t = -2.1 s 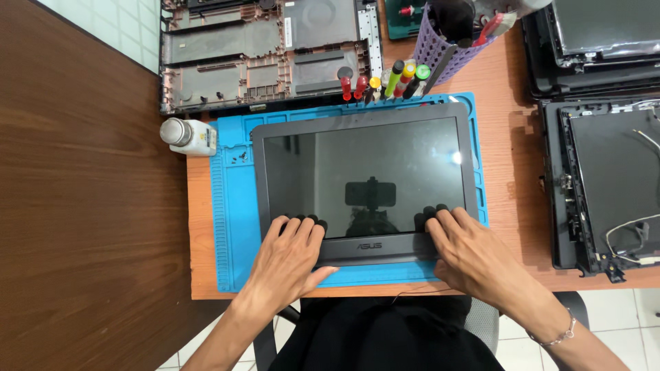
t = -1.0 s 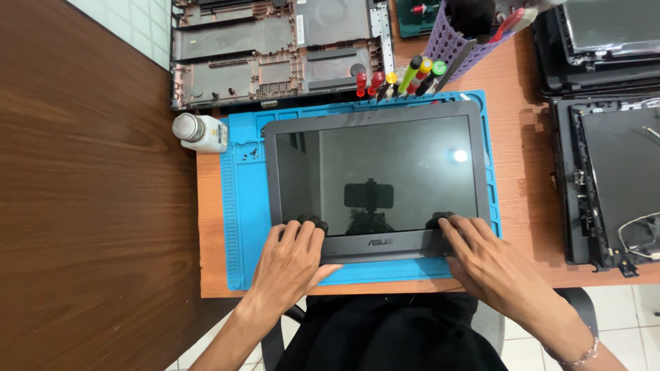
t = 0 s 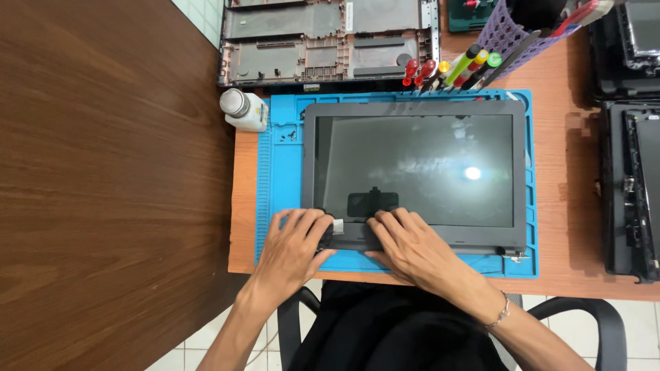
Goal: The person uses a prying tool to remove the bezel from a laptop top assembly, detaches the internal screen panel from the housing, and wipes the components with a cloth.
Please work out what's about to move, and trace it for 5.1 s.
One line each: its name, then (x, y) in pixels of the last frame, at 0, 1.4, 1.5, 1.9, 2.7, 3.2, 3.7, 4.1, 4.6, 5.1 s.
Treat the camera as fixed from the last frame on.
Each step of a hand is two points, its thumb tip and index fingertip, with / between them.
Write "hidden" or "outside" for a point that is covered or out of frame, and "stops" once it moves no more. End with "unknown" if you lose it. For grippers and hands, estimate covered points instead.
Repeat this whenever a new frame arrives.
left hand: (334, 255)/(331, 219) (338, 257)/(339, 228) stops
right hand: (368, 254)/(373, 217) (354, 257)/(365, 230) (354, 258)/(364, 230) (357, 257)/(362, 229) (353, 261)/(362, 232) (355, 259)/(364, 235) (356, 259)/(361, 232) (356, 261)/(365, 236) stops

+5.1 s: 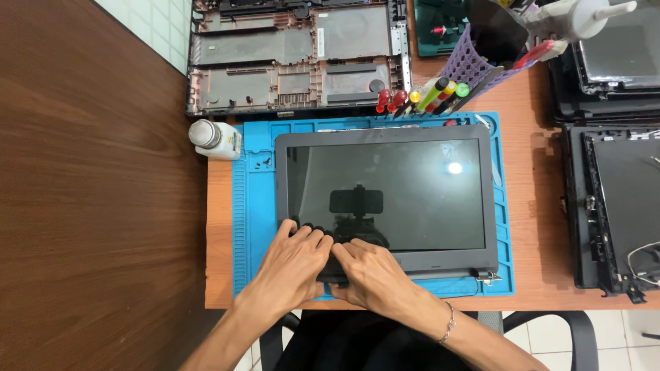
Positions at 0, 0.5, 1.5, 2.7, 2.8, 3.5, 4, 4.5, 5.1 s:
left hand: (317, 289)/(319, 256) (314, 287)/(318, 258) (318, 289)/(318, 258) (309, 285)/(311, 250) (311, 287)/(310, 250) (336, 236)/(326, 221) (403, 172)/(394, 176) (409, 142)/(400, 147) (455, 120)/(457, 102)
right hand: (334, 291)/(345, 263) (335, 292)/(345, 263) (331, 294)/(343, 264) (326, 285)/(327, 251) (332, 284)/(331, 248) (419, 223)/(426, 219) (444, 156)/(451, 154) (468, 139)/(474, 138) (511, 126)/(522, 121)

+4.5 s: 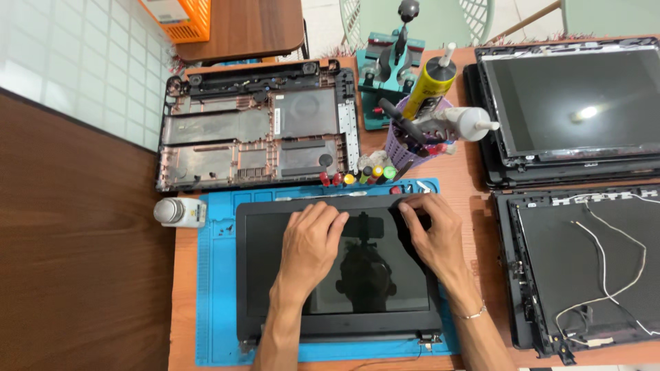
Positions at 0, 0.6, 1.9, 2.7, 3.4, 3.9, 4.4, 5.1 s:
thin dark plastic prying sheet: hidden hidden (392, 174) (389, 268) (395, 311) (402, 297) (403, 295) (393, 270)
left hand: (345, 216)/(339, 221) (364, 206)/(362, 192) (329, 170)/(327, 156) (381, 271)/(370, 263) (405, 293)/(393, 295) (414, 264)/(403, 268) (417, 255)/(407, 254) (414, 228)/(405, 219)
right hand: (402, 207)/(407, 205) (428, 199)/(437, 194) (438, 190)/(451, 179) (441, 260)/(436, 244) (442, 289)/(440, 263) (440, 289)/(442, 264) (444, 279)/(444, 264) (442, 277)/(441, 263)

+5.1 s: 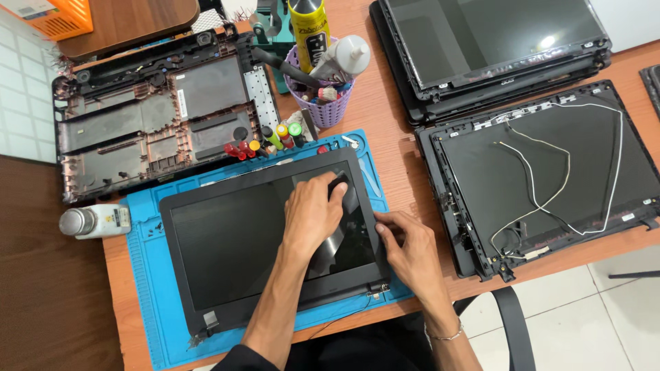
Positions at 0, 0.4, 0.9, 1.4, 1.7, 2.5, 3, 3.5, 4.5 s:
ASUS laptop screen assembly with dark bezel: (274, 240) (274, 236) (273, 237) (274, 242) (273, 239) (276, 239) (281, 243) (281, 243) (286, 247)
thin dark plastic prying sheet: (331, 228) (335, 214) (331, 205) (336, 208) (341, 218) (345, 232) (356, 246) (361, 265) (363, 297)
left hand: (344, 182)/(336, 174) (334, 169)/(328, 169) (325, 163)/(316, 158) (338, 164)/(325, 156) (341, 175)/(332, 168) (351, 188)/(345, 188) (360, 201)/(352, 207) (366, 218)/(359, 227) (376, 254)/(368, 258)
right hand: (379, 225)/(377, 211) (379, 223)/(378, 209) (378, 223)/(376, 208) (373, 220)/(370, 200) (374, 219)/(370, 200) (380, 193)/(375, 195) (375, 186)/(361, 182) (377, 182)/(362, 177) (380, 182)/(364, 177)

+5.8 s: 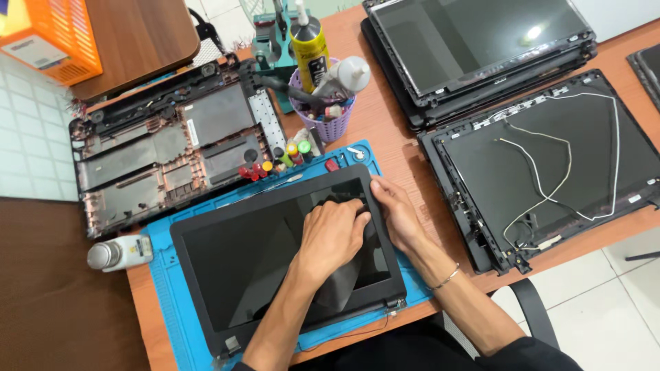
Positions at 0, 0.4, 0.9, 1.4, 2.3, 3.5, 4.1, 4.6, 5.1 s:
ASUS laptop screen assembly with dark bezel: (287, 260) (284, 255) (286, 255) (287, 256) (287, 254) (293, 259) (298, 260) (297, 263) (303, 266)
thin dark plastic prying sheet: (341, 265) (347, 245) (332, 224) (350, 224) (361, 231) (373, 287) (302, 297) (211, 307) (221, 310)
left hand: (366, 210)/(359, 208) (360, 192)/(352, 190) (344, 178)/(338, 178) (351, 176)/(347, 182) (359, 183)/(353, 189) (377, 235)/(370, 242) (296, 249)/(293, 250) (174, 277)/(174, 276) (188, 279)/(193, 286)
right hand: (374, 182)/(358, 177) (374, 181)/(357, 177) (374, 181)/(358, 176) (378, 184)/(363, 177) (377, 182)/(361, 174) (375, 178)/(358, 171) (369, 182)/(358, 177) (364, 191)/(361, 177) (369, 195)/(381, 196)

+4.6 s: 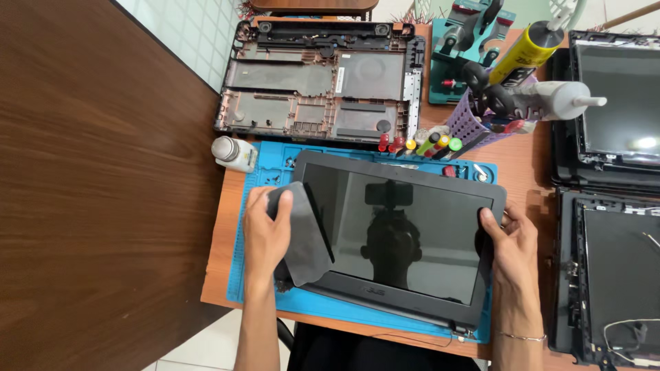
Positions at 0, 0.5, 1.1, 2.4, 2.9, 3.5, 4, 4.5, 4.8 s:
ASUS laptop screen assembly with dark bezel: (390, 241) (391, 248) (381, 252) (372, 252) (373, 253) (368, 252) (369, 249) (381, 243) (381, 243)
thin dark plastic prying sheet: (302, 234) (302, 242) (303, 249) (378, 239) (397, 243) (354, 239) (345, 241) (362, 231) (362, 231)
left hand: (289, 191)/(284, 190) (292, 199)/(287, 206) (293, 204)/(285, 206) (365, 191)/(363, 203) (383, 193)/(381, 197) (353, 191)/(348, 198) (371, 202)/(349, 188) (504, 233)/(490, 241) (587, 279)/(576, 263)
right hand: (483, 212)/(485, 198) (487, 219)/(493, 226) (480, 215)/(491, 232) (423, 200)/(420, 183) (423, 200)/(423, 185) (423, 201)/(425, 185) (449, 213)/(456, 196) (569, 265)/(560, 260) outside

